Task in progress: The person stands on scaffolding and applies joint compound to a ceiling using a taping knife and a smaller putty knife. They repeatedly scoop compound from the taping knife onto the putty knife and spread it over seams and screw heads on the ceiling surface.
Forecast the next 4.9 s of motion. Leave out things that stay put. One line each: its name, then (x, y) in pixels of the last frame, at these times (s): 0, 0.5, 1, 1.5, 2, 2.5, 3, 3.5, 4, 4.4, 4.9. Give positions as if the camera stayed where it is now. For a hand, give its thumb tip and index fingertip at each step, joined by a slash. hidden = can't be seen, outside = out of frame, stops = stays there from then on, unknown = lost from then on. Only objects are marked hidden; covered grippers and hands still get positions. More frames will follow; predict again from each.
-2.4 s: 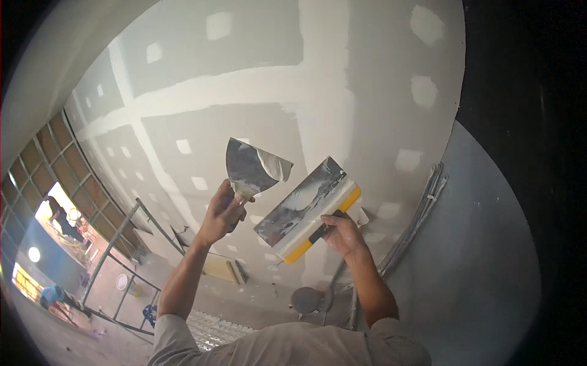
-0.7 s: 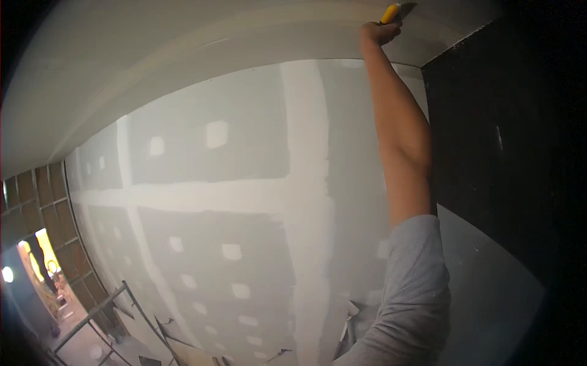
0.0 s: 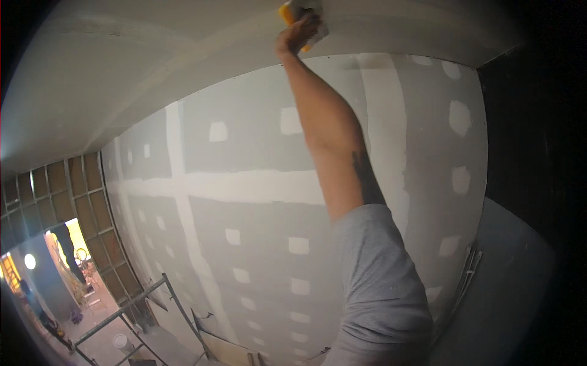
wide taping knife with yellow grip: (305, 20) (221, 258) (354, 185) (461, 31) (361, 11) (239, 92) (259, 303) (370, 309) (408, 334) (314, 359) (222, 351)
putty knife with yellow-black handle: hidden (195, 295) (231, 303) (153, 350) outside (161, 352) (204, 343) (214, 361) outside outside outside
left hand: outside (193, 306)/(197, 294) (224, 324)/(225, 309) outside/(158, 365) outside outside/(163, 365) (201, 358)/(203, 347) outside/(211, 365) outside outside outside
right hand: (298, 26)/(314, 13) (235, 256)/(213, 248) (361, 191)/(353, 182) (447, 30)/(462, 28) (345, 22)/(366, 11) (241, 116)/(240, 94) (269, 317)/(266, 302) (367, 321)/(374, 311) (404, 340)/(405, 339) (317, 360)/(317, 358) (226, 356)/(227, 350)

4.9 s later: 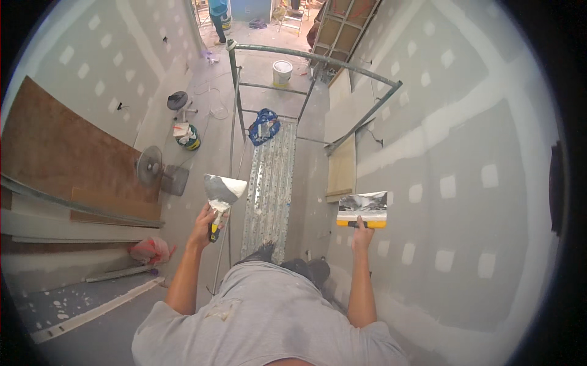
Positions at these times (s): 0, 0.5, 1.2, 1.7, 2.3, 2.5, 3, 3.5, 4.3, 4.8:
wide taping knife with yellow grip: (362, 210) (324, 141) (294, 120) (269, 120) (275, 122) (291, 116) (283, 116) (313, 120) (345, 81) (349, 55)
putty knife with yellow-black handle: (223, 195) (214, 176) (236, 144) (245, 144) (242, 136) (241, 137) (235, 128) (235, 104) (325, 54) (339, 49)
left hand: (216, 211)/(218, 200) (211, 191)/(210, 182) (231, 153)/(232, 151) (242, 148)/(243, 147) (239, 139)/(240, 139) (239, 139)/(239, 140) (235, 133)/(233, 133) (240, 115)/(232, 109) (321, 64)/(320, 57) (331, 62)/(335, 51)
right hand: (360, 217)/(365, 213) (324, 149)/(327, 146) (300, 126)/(291, 118) (276, 124)/(267, 119) (281, 125)/(273, 121) (293, 118)/(286, 113) (291, 118)/(285, 112) (322, 117)/(320, 117) (358, 81)/(353, 82) (365, 59)/(364, 60)

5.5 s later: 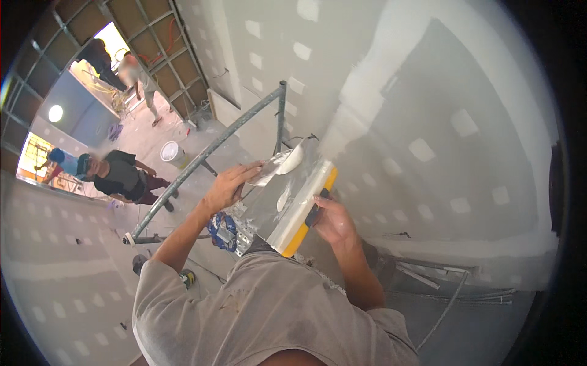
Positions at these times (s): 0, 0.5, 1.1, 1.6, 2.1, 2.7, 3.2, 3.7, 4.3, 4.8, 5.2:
wide taping knife with yellow grip: (293, 207) (394, 194) (374, 234) (365, 246) (393, 248) hidden hidden hidden hidden hidden (438, 238)
putty knife with yellow-black handle: (273, 168) (310, 210) (343, 228) (328, 186) (383, 221) (371, 177) hidden hidden hidden (259, 159) (390, 165)
left hand: (245, 184)/(260, 171) (292, 221)/(300, 218) (328, 237)/(330, 238) (319, 211)/(323, 198) (356, 229)/(382, 220) (354, 194)/(360, 177) (295, 194)/(290, 175) (240, 223)/(232, 210) (226, 233)/(220, 225) (262, 194)/(262, 185) (380, 192)/(385, 179)
right hand: (317, 196)/(309, 183) (392, 214)/(398, 198) (376, 244)/(375, 232) (384, 250)/(381, 237) (412, 257)/(408, 245) unknown

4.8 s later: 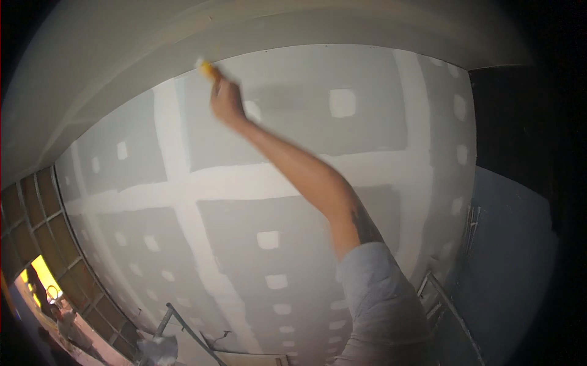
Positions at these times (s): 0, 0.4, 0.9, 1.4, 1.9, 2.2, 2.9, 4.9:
wide taping knife with yellow grip: (207, 69) (253, 325) (311, 318) (321, 339) (317, 283) (383, 110) (356, 2) (293, 303)
putty knife with yellow-black handle: (158, 351) (214, 313) (266, 325) (261, 313) (249, 324) (217, 340) hidden (221, 321)
left hand: outside (218, 331)/(225, 323) (266, 344)/(266, 338) (265, 335)/(261, 324) (247, 342)/(247, 327) (213, 354)/(210, 344) outside (214, 337)/(220, 334)
right hand: (213, 86)/(212, 82) (271, 334)/(256, 339) (327, 321)/(309, 319) (344, 330)/(337, 325) (339, 288)/(336, 271) (378, 123)/(384, 116) (340, 13)/(359, 5) (297, 315)/(291, 306)

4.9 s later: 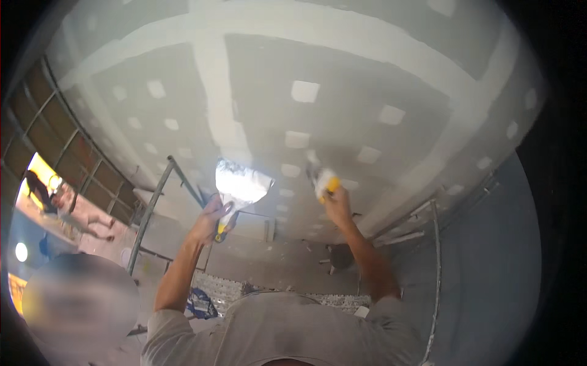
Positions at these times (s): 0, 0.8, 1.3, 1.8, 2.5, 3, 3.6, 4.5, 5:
wide taping knife with yellow grip: (321, 178) (250, 206) outside hidden hidden hidden (99, 137) (216, 165) (195, 191)
putty knife with yellow-black handle: (239, 188) (226, 186) (147, 206) hidden hidden hidden (102, 168) (134, 188) (149, 191)
left hand: (230, 208)/(235, 204) (212, 208)/(221, 191) (145, 219)/(144, 215) (126, 270)/(120, 263) (126, 294)/(120, 291) (100, 284)/(100, 281) (98, 184)/(102, 179) (126, 201)/(134, 197) (140, 202)/(147, 200)
right hand: (322, 193)/(318, 181) (274, 209)/(269, 196) outside unknown

